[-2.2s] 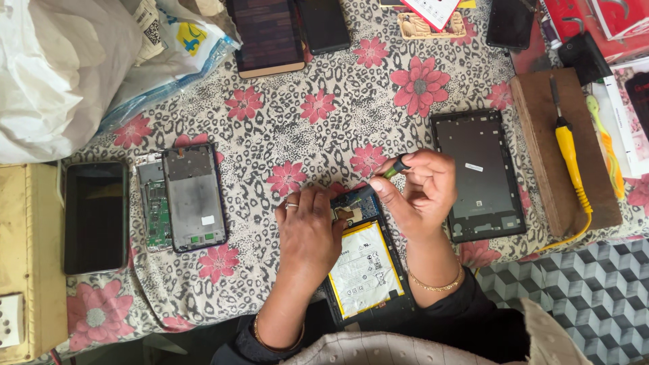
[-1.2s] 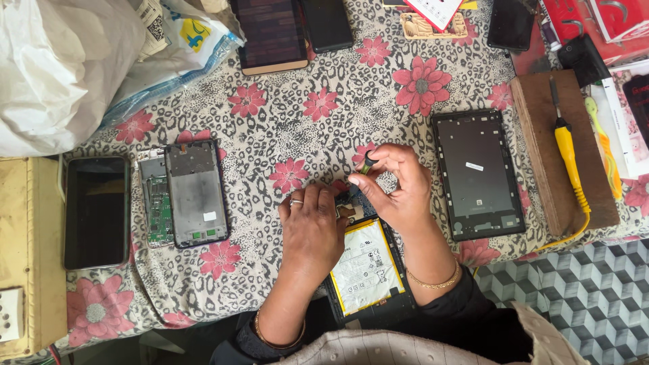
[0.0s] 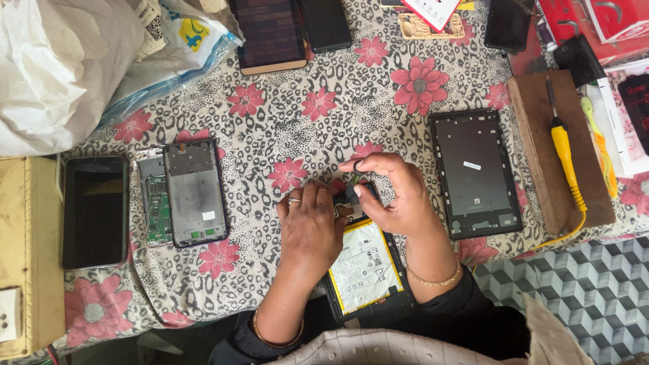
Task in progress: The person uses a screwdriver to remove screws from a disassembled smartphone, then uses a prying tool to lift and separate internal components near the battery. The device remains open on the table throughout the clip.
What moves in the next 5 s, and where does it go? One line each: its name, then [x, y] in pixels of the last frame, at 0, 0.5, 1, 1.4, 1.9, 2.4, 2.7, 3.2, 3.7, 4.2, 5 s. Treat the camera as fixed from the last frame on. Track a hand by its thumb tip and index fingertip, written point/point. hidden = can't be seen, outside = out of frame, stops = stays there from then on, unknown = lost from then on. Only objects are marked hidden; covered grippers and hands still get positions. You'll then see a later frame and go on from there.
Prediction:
green and black precision screwdriver: [354, 180] [351, 185] [359, 182] [368, 186] [360, 180] [361, 180] [360, 182] [364, 178] [367, 179] [357, 174] [371, 173]
left hand: [344, 219]/[331, 188] [347, 214]/[335, 189] [346, 216]/[334, 190] [337, 215]/[338, 187] [328, 216]/[336, 191] [328, 214]/[331, 189] [327, 211]/[328, 189] stops
right hand: [357, 185]/[364, 166] [346, 194]/[355, 174] [345, 187]/[369, 156] [357, 191]/[386, 157] [354, 189]/[380, 163] [353, 185]/[386, 158] [353, 191]/[387, 168] [354, 187]/[390, 161] [359, 189]/[395, 164] [351, 185]/[379, 157] [355, 182]/[396, 158]

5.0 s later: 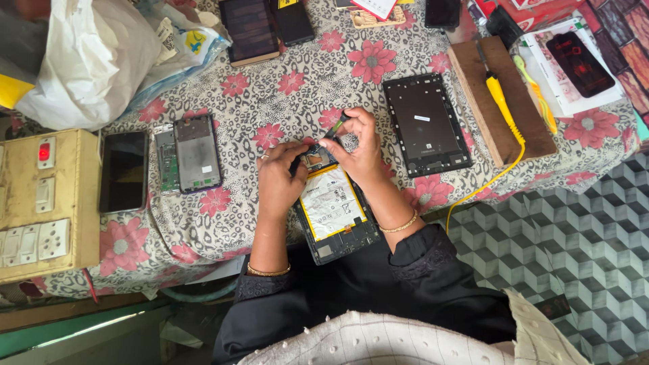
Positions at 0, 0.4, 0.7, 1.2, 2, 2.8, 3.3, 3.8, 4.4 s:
green and black precision screwdriver: [333, 129] [333, 128] [332, 130] [332, 130] [325, 135] [325, 131] [325, 137] [322, 139] [327, 135]
left hand: [302, 167]/[306, 149] [301, 156]/[304, 150] [282, 153]/[289, 145] [277, 156]/[281, 147] [285, 156]/[288, 148] [285, 157]/[289, 148] [286, 158]/[290, 151] [286, 158]/[288, 152] [306, 232]/[282, 161]
right hand: [323, 141]/[348, 111] [324, 138]/[345, 111] [332, 136]/[346, 114] [334, 137]/[351, 114] [325, 142]/[338, 119] [315, 139]/[330, 105] [320, 147]/[333, 117] [327, 145]/[332, 115] [323, 145]/[340, 111]

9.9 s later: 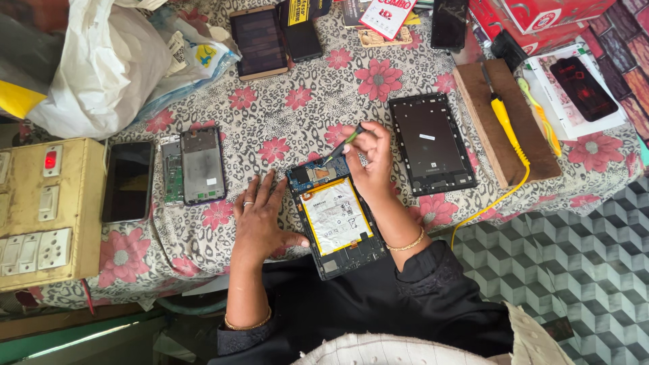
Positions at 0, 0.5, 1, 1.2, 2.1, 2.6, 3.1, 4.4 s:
green and black precision screwdriver: [342, 145] [338, 148] [335, 150] [347, 146] [448, 144] [449, 144] [442, 143] [342, 133]
right hand: [345, 147]/[362, 127] [338, 154]/[355, 136] [337, 155]/[353, 134] [344, 148]/[372, 128] [443, 145]/[477, 128] [444, 144]/[475, 129] [437, 141]/[474, 123] [341, 129]/[356, 103]

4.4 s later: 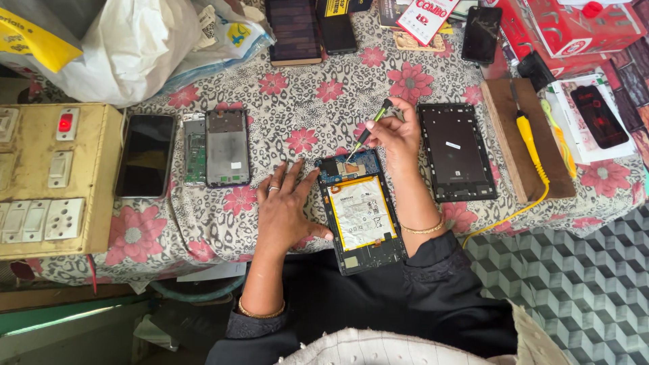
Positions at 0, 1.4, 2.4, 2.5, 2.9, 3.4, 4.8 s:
green and black precision screwdriver: [368, 129] [367, 127] [349, 139] stops
left hand: [327, 242]/[315, 170] [329, 243]/[303, 157] [328, 244]/[317, 170] [328, 244]/[317, 170] [328, 243]/[317, 170] [328, 243]/[319, 167] [332, 182]/[326, 177]
right hand: [369, 124]/[386, 100] [369, 124]/[389, 100] [349, 136]/[365, 109] [349, 136]/[365, 109] [348, 136]/[364, 110] [347, 137]/[363, 110] [355, 139]/[368, 108]

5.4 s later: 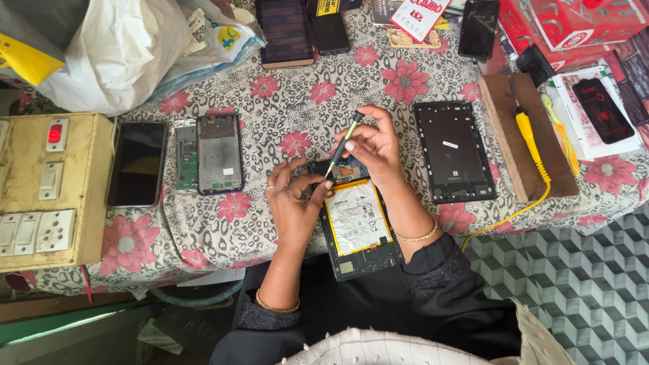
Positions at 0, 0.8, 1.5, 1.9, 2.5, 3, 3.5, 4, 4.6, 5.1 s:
right hand: [349, 143]/[360, 110] [354, 140]/[367, 108] [353, 144]/[364, 111] [354, 142]/[367, 110] [341, 151]/[351, 122] [339, 152]/[348, 123] [338, 152]/[347, 124] [337, 153]/[343, 124] [329, 161]/[341, 125] [332, 160]/[348, 128]

